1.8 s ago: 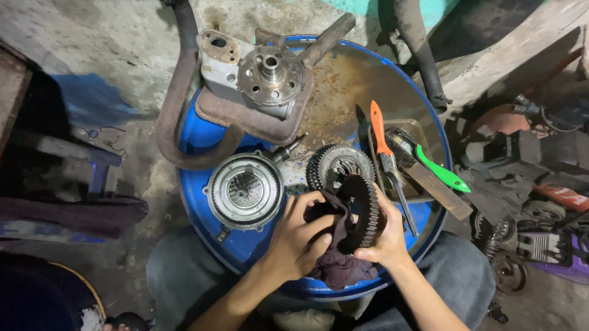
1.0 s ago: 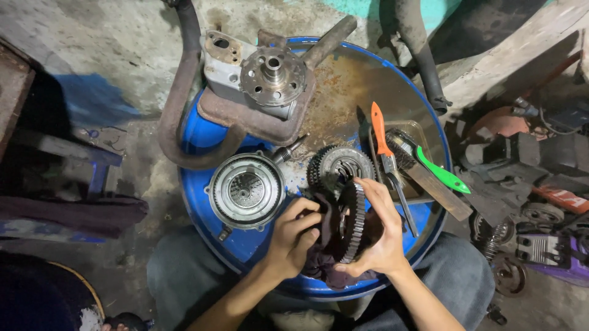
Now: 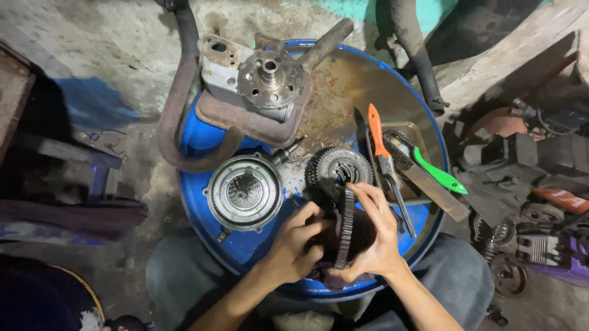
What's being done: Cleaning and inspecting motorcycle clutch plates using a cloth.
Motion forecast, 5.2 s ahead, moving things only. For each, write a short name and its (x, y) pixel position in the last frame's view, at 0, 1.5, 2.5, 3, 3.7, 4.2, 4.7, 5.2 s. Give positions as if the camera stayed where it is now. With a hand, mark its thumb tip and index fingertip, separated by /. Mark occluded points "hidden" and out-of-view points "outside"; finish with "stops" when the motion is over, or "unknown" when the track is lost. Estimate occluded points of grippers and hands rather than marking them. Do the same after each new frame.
dark toothed metal gear ring: (344, 227) (339, 238) (338, 239) (340, 241) (339, 242) (338, 243) (334, 244) (334, 240)
left hand: (325, 241)/(337, 230) (327, 243)/(330, 238) (331, 241)/(333, 230) (329, 240)/(333, 233) (327, 243)/(330, 239) (328, 245)/(328, 242) (332, 251)/(332, 243) (326, 244)/(329, 234)
right hand: (328, 270)/(352, 189) (328, 281)/(348, 198) (330, 283)/(345, 199) (337, 288)/(346, 203) (335, 290)/(349, 206) (332, 286)/(345, 206) (328, 287)/(337, 206) (330, 281)/(342, 203)

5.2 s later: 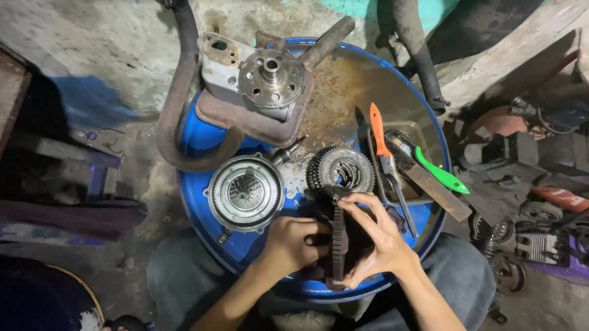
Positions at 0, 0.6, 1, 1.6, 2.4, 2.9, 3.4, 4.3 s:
dark toothed metal gear ring: (338, 241) (338, 236) (344, 230) (350, 228) (353, 238) (354, 242) (370, 238) (365, 235)
dark purple cloth: (325, 257) (323, 257) (329, 257) (333, 259) (331, 255) (328, 254) (328, 246) (348, 238)
left hand: (329, 245)/(333, 235) (326, 242)/(330, 241) (333, 240)/(322, 239) (329, 242)/(319, 247) (331, 248)/(332, 254) (333, 235)/(348, 228) (328, 229)/(329, 231) (341, 279)/(351, 263)
right hand: (333, 282)/(346, 205) (332, 278)/(341, 197) (328, 276)/(353, 194) (327, 272)/(368, 193) (334, 281)/(360, 200) (329, 243)/(348, 200) (350, 268)/(347, 195) (381, 266)/(345, 201)

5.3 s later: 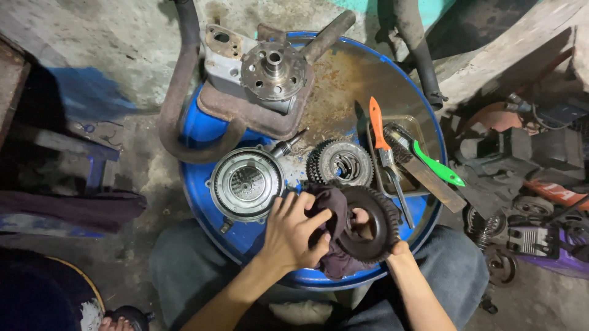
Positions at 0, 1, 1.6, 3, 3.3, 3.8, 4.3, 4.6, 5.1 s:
dark toothed metal gear ring: (367, 223) (375, 218) (373, 213) (354, 214) (353, 212) (358, 210) (358, 199) (350, 211) (360, 211)
dark purple cloth: (333, 232) (348, 233) (339, 238) (332, 250) (332, 249) (333, 247) (339, 247) (333, 249) (338, 248)
left hand: (330, 236)/(326, 218) (337, 256)/(345, 249) (326, 230)/(330, 214) (322, 220)/(321, 212) (320, 216)/(320, 211) (321, 214)/(327, 209) (338, 224)/(339, 219) (315, 220)/(318, 211) (330, 235)/(329, 233)
right hand: (387, 250)/(349, 201) (388, 210)/(348, 199) (406, 203)/(353, 196) (373, 193)/(363, 199) (374, 190)/(363, 198) (381, 190)/(373, 196) (386, 187)/(376, 193) (366, 204)/(355, 196) (379, 183)/(371, 196)

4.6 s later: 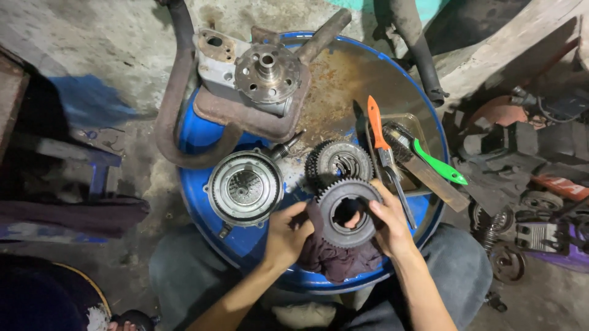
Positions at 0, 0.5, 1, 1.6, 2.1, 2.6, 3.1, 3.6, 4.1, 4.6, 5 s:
dark toothed metal gear ring: (349, 212) (359, 212) (348, 227) (355, 211) (355, 216) (345, 228) (345, 223) (351, 214) (346, 220) (340, 217) (348, 214)
left hand: (314, 223)/(317, 214) (329, 237)/(328, 236) (318, 223)/(321, 220) (316, 221)/(323, 224) (324, 233)/(329, 229) (317, 220)/(314, 225) (320, 223)/(316, 221) (324, 225)/(319, 225) (315, 221)/(313, 218) (318, 219)/(312, 215) (321, 225)/(319, 217)
right hand: (364, 206)/(353, 198) (378, 184)/(369, 197) (361, 196)/(352, 206) (385, 190)/(380, 201) (379, 190)/(375, 208) (353, 201)/(353, 210) (358, 198)/(356, 208) (374, 191)/(374, 205) (356, 197)/(353, 203) (354, 204)/(349, 207) (370, 191)/(362, 199)

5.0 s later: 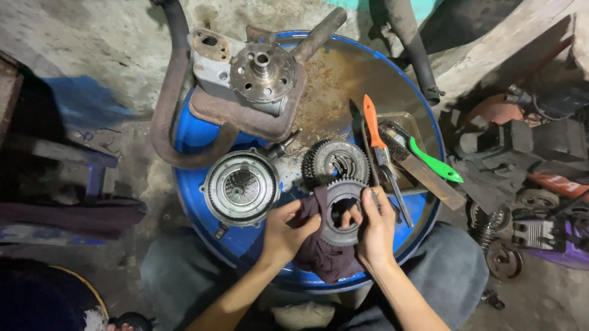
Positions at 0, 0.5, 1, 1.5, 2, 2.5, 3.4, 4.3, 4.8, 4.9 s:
dark toothed metal gear ring: (344, 212) (346, 211) (345, 218) (340, 221) (343, 223) (340, 225) (353, 209) (341, 223) (338, 216) (341, 216)
right hand: (366, 189)/(358, 198) (365, 190)/(361, 197) (362, 198)/(354, 204) (351, 199)/(351, 205) (356, 202)/(352, 204) (348, 206)/(352, 212) (375, 187)/(374, 196) (354, 202)/(359, 200) (349, 198)/(345, 208) (350, 195)/(345, 202)

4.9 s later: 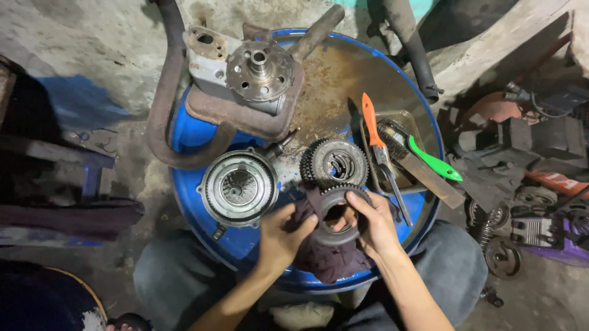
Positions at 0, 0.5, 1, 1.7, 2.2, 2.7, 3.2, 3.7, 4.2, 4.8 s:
dark toothed metal gear ring: (340, 215) (340, 220) (341, 212) (336, 214) (343, 207) (346, 204) (337, 217) (333, 218) (332, 215) (350, 204)
left hand: (315, 219)/(310, 214) (317, 220)/(309, 217) (311, 219)/(306, 218) (311, 212)/(303, 217) (318, 216)/(309, 227) (327, 212)/(321, 212) (320, 212)/(313, 215) (308, 214)/(310, 206) (309, 213)/(300, 223) (325, 222)/(319, 209)
right hand: (348, 194)/(343, 201) (346, 205)/(349, 218) (361, 200)/(349, 217) (353, 198)/(344, 208) (361, 189)/(348, 219) (363, 187)/(356, 197) (348, 196)/(354, 206) (340, 202)/(330, 200) (349, 204)/(342, 212) (379, 187)/(360, 202)

